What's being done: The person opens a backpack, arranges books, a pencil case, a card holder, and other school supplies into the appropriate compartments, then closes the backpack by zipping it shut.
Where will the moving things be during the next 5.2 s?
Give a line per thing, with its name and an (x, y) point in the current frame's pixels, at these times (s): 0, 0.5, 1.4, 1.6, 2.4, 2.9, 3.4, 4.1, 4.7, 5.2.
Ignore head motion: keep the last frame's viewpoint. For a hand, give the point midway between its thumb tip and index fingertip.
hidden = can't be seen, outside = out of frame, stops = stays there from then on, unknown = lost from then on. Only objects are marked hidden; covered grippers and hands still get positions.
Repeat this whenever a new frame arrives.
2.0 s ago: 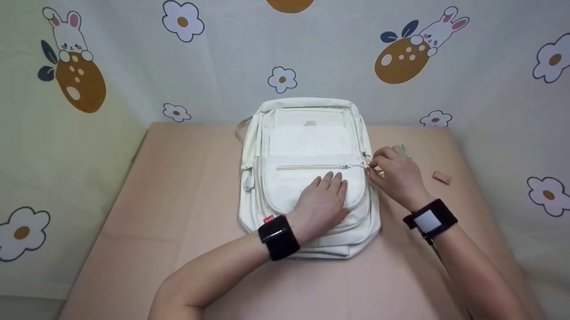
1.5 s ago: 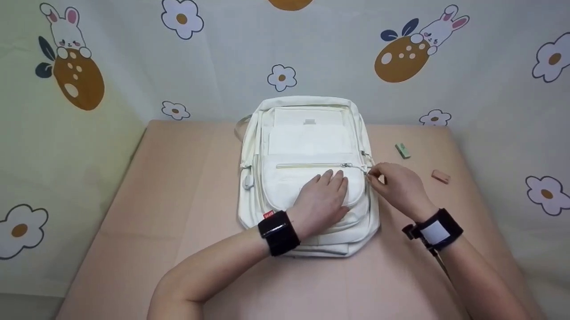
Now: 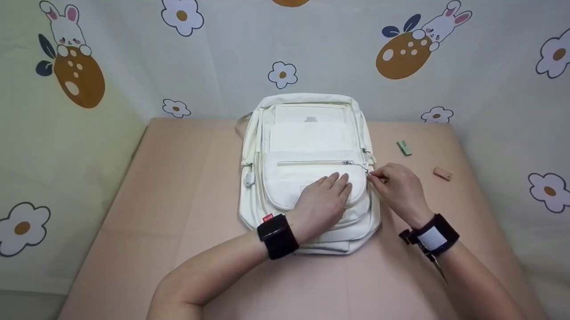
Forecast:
left hand: (343, 196) (344, 197) (317, 202) (317, 202) (304, 203) (290, 201) (290, 202) (290, 202) (283, 206) (276, 209)
right hand: (367, 180) (368, 197) (368, 198) (367, 202) (360, 214) (358, 214) (357, 216) (341, 222) (345, 216) (340, 220)

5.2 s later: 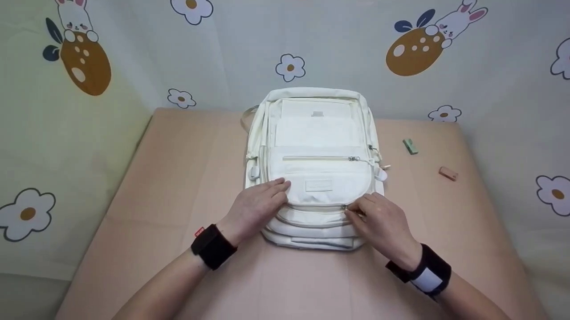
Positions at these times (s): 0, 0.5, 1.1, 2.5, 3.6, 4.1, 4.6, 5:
left hand: (281, 203) (280, 201) (281, 202) (274, 212) (280, 210) (261, 196) stops
right hand: (345, 216) (314, 217) (338, 205) (340, 204) (307, 206) (308, 205) (297, 206) (295, 202)

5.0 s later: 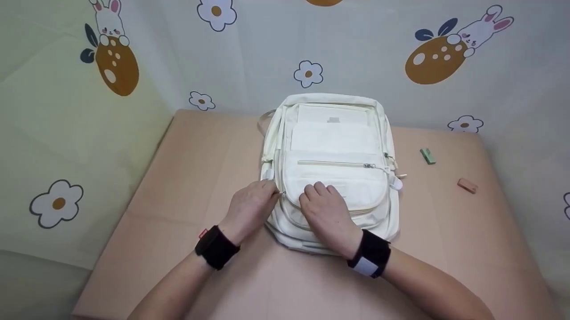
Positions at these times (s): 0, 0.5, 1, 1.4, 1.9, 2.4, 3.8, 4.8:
left hand: (273, 197) (272, 183) (273, 161) (274, 160) (277, 169) (283, 184) (295, 165) (294, 161)
right hand: (307, 206) (307, 208) (307, 209) (308, 209) (338, 211) (361, 209) (372, 166) (373, 164)

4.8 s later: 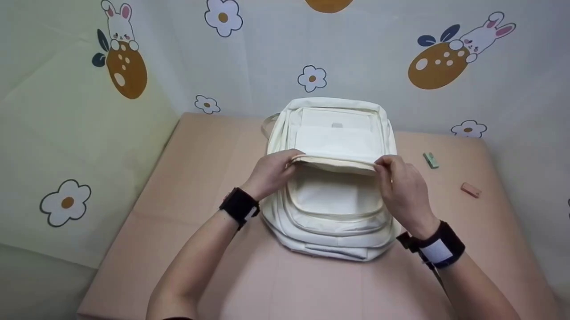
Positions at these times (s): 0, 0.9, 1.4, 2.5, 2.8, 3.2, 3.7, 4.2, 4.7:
green eraser: (431, 160) (431, 160) (429, 157) (416, 141) (358, 166) (345, 164) stops
left hand: (298, 164) (302, 148) (299, 146) stops
right hand: (375, 167) (433, 157) (429, 166) (418, 150) (363, 172) (348, 172) (362, 177) (457, 180) (462, 192)

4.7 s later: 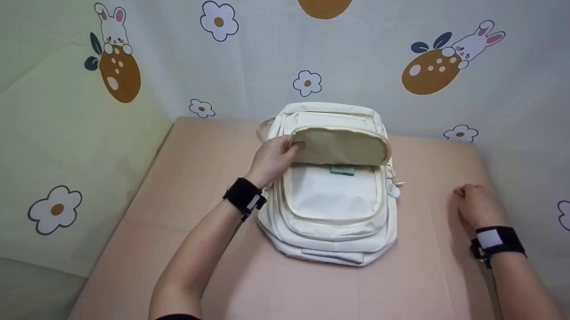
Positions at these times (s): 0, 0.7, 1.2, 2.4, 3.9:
pink eraser: (459, 191) (456, 178) (417, 156) (337, 180) (339, 182)
left hand: (293, 152) (293, 152) (295, 152) (294, 152) (294, 164)
right hand: (456, 196) (454, 183) (416, 164) (335, 187) (384, 173)

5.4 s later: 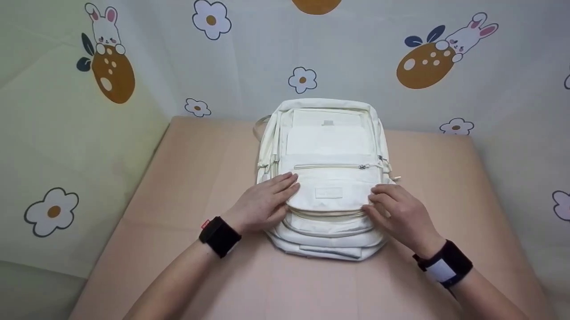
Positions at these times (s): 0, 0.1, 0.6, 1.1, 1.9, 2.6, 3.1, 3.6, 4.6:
left hand: (290, 196) (292, 197) (293, 198) (276, 166) (272, 164) (271, 177) (271, 181) (270, 180) (272, 203)
right hand: (364, 206) (363, 207) (339, 202) (303, 211) (302, 210) (304, 210) (305, 211) (333, 210) (336, 214)

